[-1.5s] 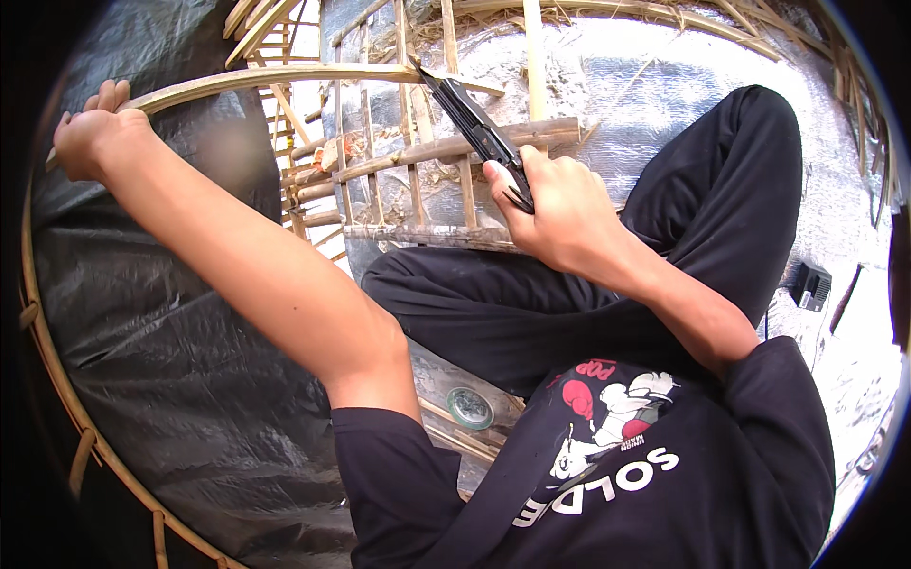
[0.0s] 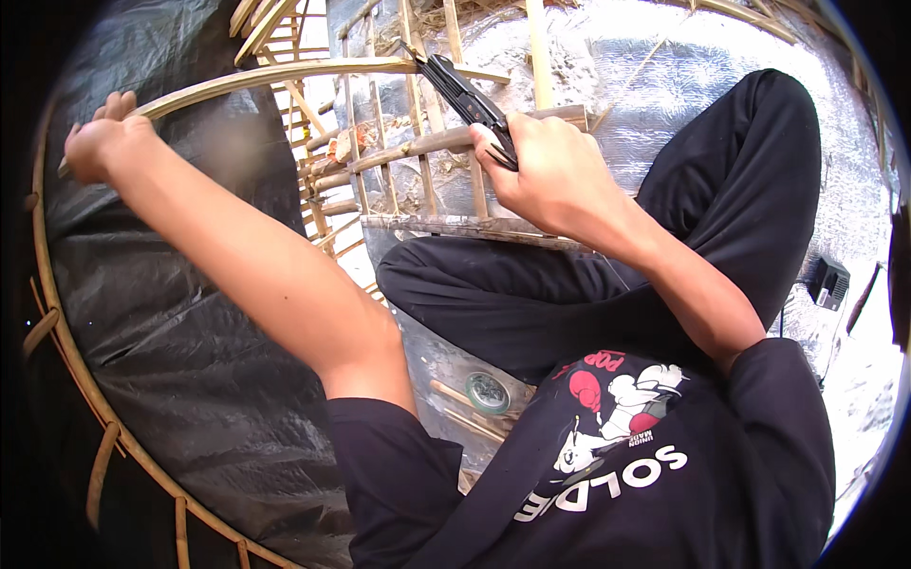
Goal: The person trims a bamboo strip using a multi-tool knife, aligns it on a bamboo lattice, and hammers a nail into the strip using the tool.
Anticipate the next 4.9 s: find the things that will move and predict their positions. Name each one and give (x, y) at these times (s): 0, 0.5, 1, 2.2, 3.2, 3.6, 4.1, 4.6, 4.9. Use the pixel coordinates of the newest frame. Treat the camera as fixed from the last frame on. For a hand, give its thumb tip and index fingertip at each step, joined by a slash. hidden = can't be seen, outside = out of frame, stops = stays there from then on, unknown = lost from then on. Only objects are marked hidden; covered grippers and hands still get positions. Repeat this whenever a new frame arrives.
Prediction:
long split bamboo strip: (278, 71) (278, 58) (273, 86) (271, 74) (255, 48) (277, 38) (268, 68) (245, 84) (274, 50)
black multi-tool knife: (467, 102) (468, 99) (480, 117) (479, 106) (483, 97) (475, 90) (477, 97) (484, 111) (480, 104)
left hand: (75, 145)/(90, 128) (97, 105)/(106, 100) (75, 149)/(91, 134) (84, 121)/(99, 115) unknown
right hand: (477, 143)/(518, 155) (483, 136)/(524, 153) (498, 160)/(538, 177) (501, 153)/(539, 170) (496, 131)/(530, 153) (493, 130)/(526, 152) (490, 134)/(529, 149) (496, 146)/(536, 159) (494, 146)/(531, 154)

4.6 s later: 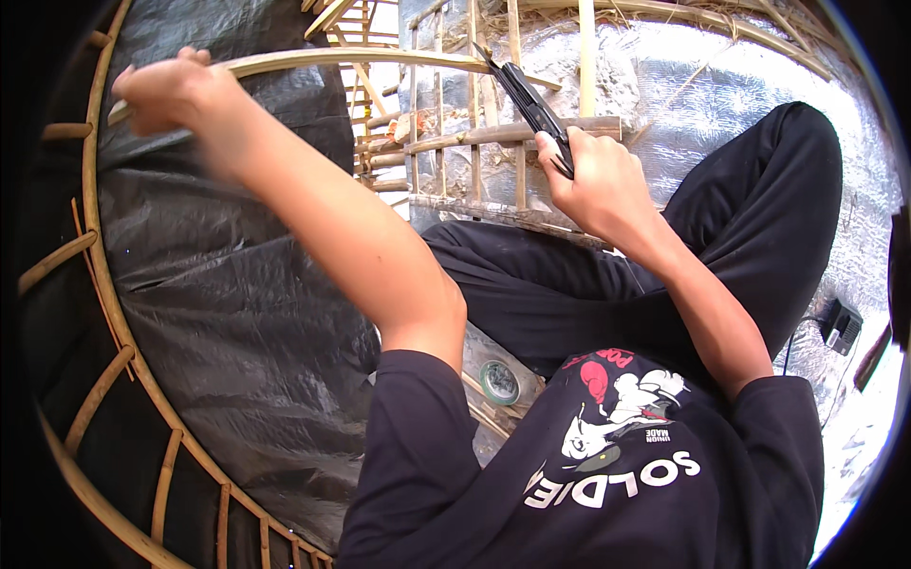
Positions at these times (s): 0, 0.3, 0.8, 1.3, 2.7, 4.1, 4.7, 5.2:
long split bamboo strip: (327, 55) (355, 31) (363, 27) (347, 31) (346, 17) (357, 25) (331, 49) (332, 52)
black multi-tool knife: (534, 111) (530, 105) (529, 103) (532, 95) (532, 92) (546, 109) stops
left hand: (143, 72)/(151, 88) (174, 27)/(179, 43) (202, 9)/(231, 9) (183, 25)/(207, 26) (152, 28)/(182, 30) (182, 27)/(190, 29) (153, 69)/(164, 65) (158, 74)/(165, 71)
right hand: (540, 141)/(574, 159) (538, 141)/(570, 154) (537, 142)/(572, 162) (542, 128)/(578, 152) (544, 121)/(581, 146) (554, 147)/(587, 171) stops

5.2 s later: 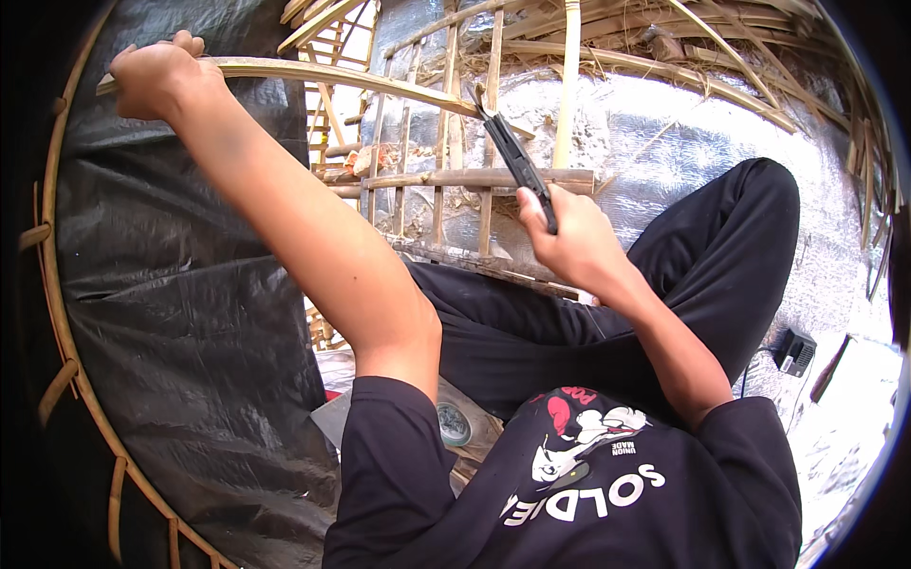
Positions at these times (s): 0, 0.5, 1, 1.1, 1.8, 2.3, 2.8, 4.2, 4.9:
long split bamboo strip: (313, 73) (312, 55) (310, 60) (311, 62) (311, 61) (309, 63) (309, 49) (320, 54) (320, 53)
left hand: (138, 62)/(145, 60) (140, 35)/(141, 43) (143, 46)/(144, 54) (144, 46)/(144, 54) (140, 47)/(145, 47) (144, 49)/(145, 55) (145, 21)/(144, 26) (146, 27)/(156, 26) (144, 24)/(156, 23)

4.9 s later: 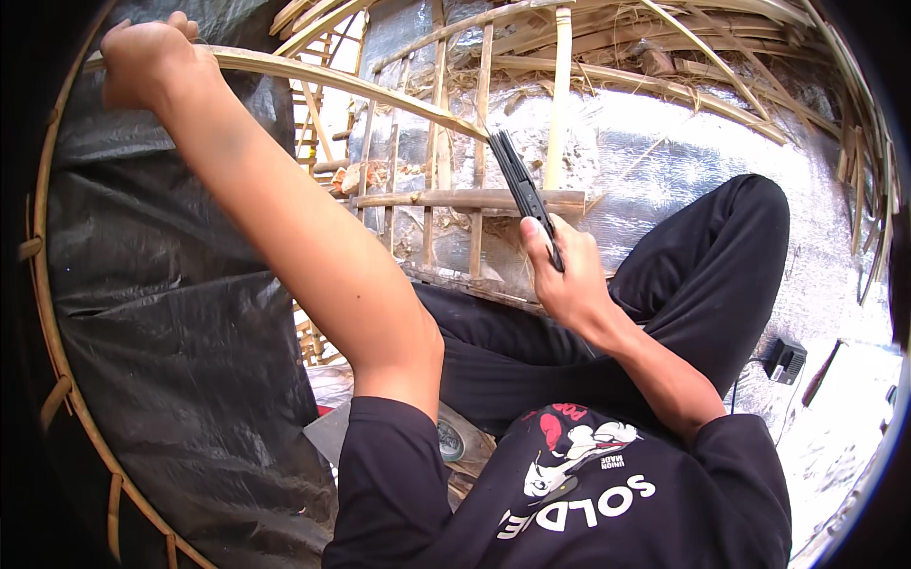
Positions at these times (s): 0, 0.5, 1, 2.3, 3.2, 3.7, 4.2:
long split bamboo strip: (306, 73) (301, 73) (326, 58) (341, 59) (325, 76) (322, 79) (314, 75)
black multi-tool knife: (521, 188) (538, 175) (545, 168) (529, 186) (538, 183) (524, 190) (527, 191)
right hand: (524, 230)/(538, 249) (532, 222)/(539, 242) (540, 209)/(543, 228) (532, 205)/(546, 235) (534, 204)/(554, 240) (523, 215)/(539, 254) (526, 226)/(555, 237)

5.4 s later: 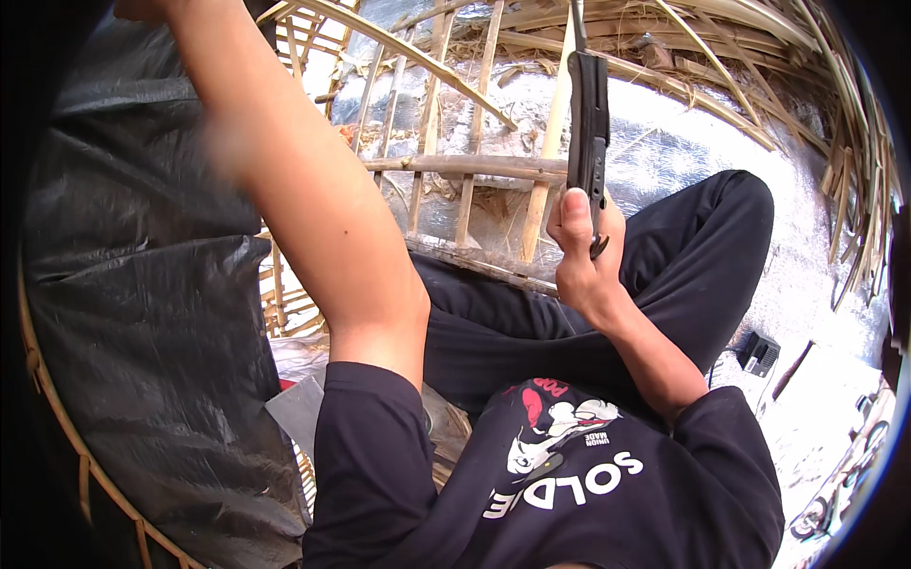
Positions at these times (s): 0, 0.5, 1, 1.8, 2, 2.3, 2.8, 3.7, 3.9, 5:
long split bamboo strip: (335, 11) (326, 12) (318, 15) (307, 23) (309, 22) (310, 17) (315, 14) (315, 17) (311, 12) (295, 34)
black multi-tool knife: (588, 135) (543, 150) (526, 170) (515, 173) (535, 166) (523, 168) (518, 177) (505, 185) (511, 171) (448, 155)
right hand: (548, 190)/(548, 202) (533, 182)/(541, 210) (507, 206)/(531, 226) (517, 222)/(542, 206) (519, 199)/(538, 194) (508, 218)/(537, 197) (519, 228)/(536, 203) (495, 233)/(512, 213) (491, 207)/(516, 211) (448, 210)/(472, 192)

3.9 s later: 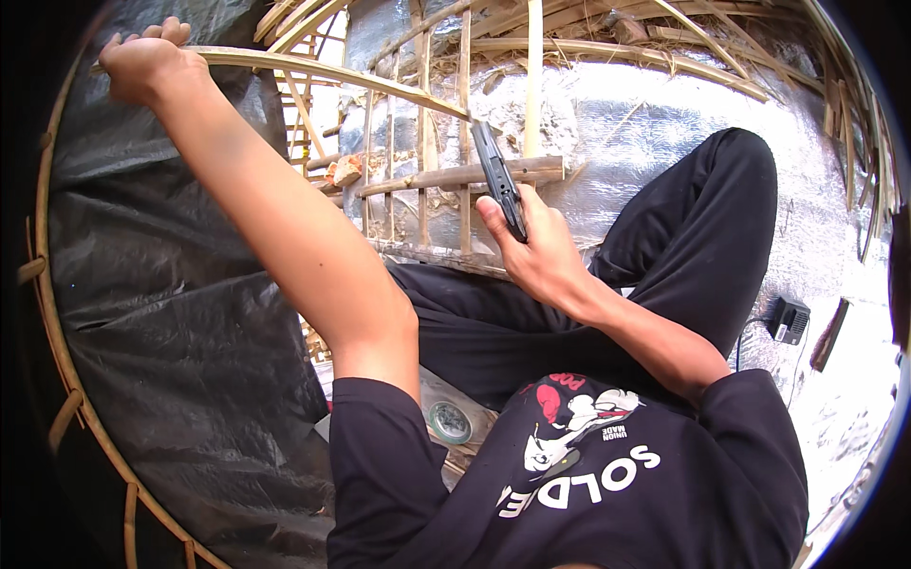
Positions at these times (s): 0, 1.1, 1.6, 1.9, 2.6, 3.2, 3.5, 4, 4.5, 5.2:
long split bamboo strip: (289, 63) (280, 84) (286, 91) (285, 102) (281, 117) (281, 124) (286, 103) (291, 94) (289, 96) (286, 115)
black multi-tool knife: (497, 174) (430, 170) (458, 165) (445, 172) (431, 187) (435, 168) (421, 179) (429, 171) stops
left hand: (124, 44)/(133, 47) (99, 90)/(117, 71) (97, 103)/(107, 107) (91, 131)/(104, 136) (88, 152)/(103, 139) (103, 165)/(116, 151) (106, 136)/(111, 129) (119, 113)/(121, 116) (112, 111)/(121, 104) (103, 139)/(113, 136)
right hand: (481, 211)/(510, 211) (437, 221)/(460, 200) (452, 206)/(475, 202) (440, 228)/(458, 211) (447, 229)/(463, 216) (436, 233)/(464, 212) (428, 235)/(455, 214) (430, 222)/(461, 203) (428, 226)/(461, 214) (441, 226)/(466, 213)

